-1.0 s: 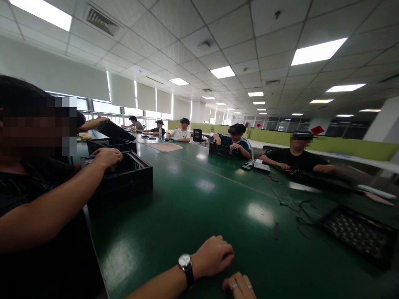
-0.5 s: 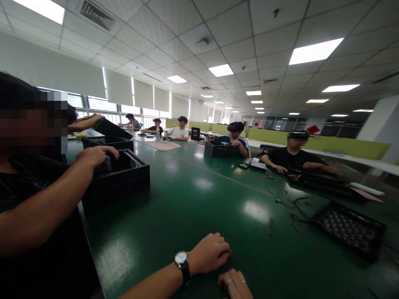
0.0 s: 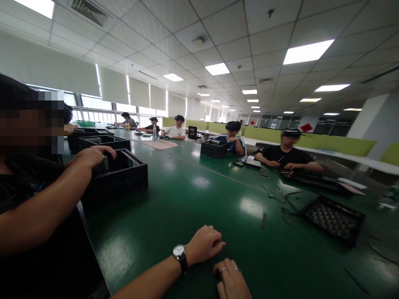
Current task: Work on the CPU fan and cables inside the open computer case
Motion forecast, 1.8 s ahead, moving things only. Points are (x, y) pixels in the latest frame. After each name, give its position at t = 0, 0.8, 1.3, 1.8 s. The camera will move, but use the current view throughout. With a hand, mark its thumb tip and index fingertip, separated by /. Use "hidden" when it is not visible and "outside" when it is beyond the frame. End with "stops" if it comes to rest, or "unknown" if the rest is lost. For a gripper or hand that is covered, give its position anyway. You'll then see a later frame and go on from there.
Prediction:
open black computer case with teal fan: (214, 149) (210, 176) (211, 194) (208, 230)
left hand: (223, 245)/(217, 246) (210, 184)/(210, 174) (211, 202)/(204, 200) (195, 222)/(220, 214)
right hand: (226, 282)/(214, 276) (222, 294)/(213, 293) unknown

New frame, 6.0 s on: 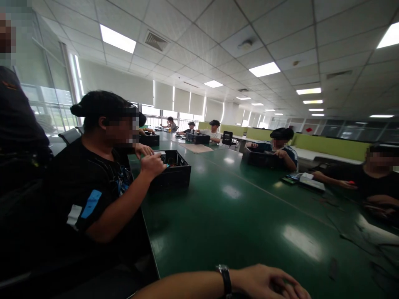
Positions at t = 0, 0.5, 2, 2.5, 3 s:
open black computer case: (262, 159) (262, 159) (250, 183) (271, 249) (269, 258)
left hand: outside/(299, 284) (286, 298)/(296, 281) (256, 186)/(254, 179) (284, 277)/(272, 268) (235, 228)/(246, 228)

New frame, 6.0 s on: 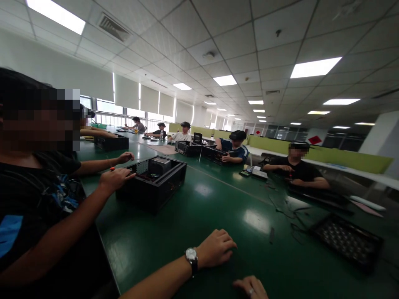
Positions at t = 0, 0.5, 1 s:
left hand: (233, 255)/(237, 248) (228, 249)/(233, 244) (219, 241)/(224, 239)

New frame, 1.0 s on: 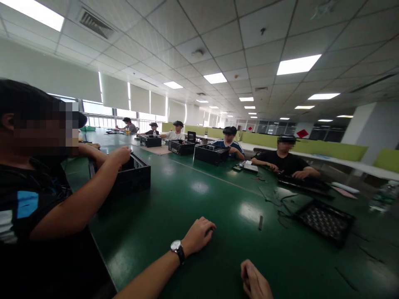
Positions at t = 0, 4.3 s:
open black computer case with wide drive bay panel: (211, 154) (208, 228)
left hand: (211, 231)/(216, 229) (197, 297)/(213, 250)
right hand: (248, 259)/(242, 277) (274, 266)/(269, 250)

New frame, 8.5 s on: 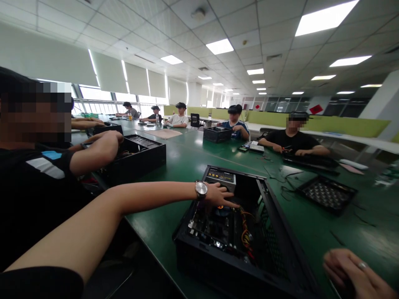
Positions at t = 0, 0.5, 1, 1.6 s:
open black computer case with dark CPU fan: (234, 228) (205, 206) (181, 178) (178, 169)
open black computer case: (218, 134) (218, 134) (218, 134) (214, 148)
left hand: (210, 210)/(239, 207) (196, 244)/(202, 215) (166, 180)/(174, 170) (184, 187)/(195, 180)

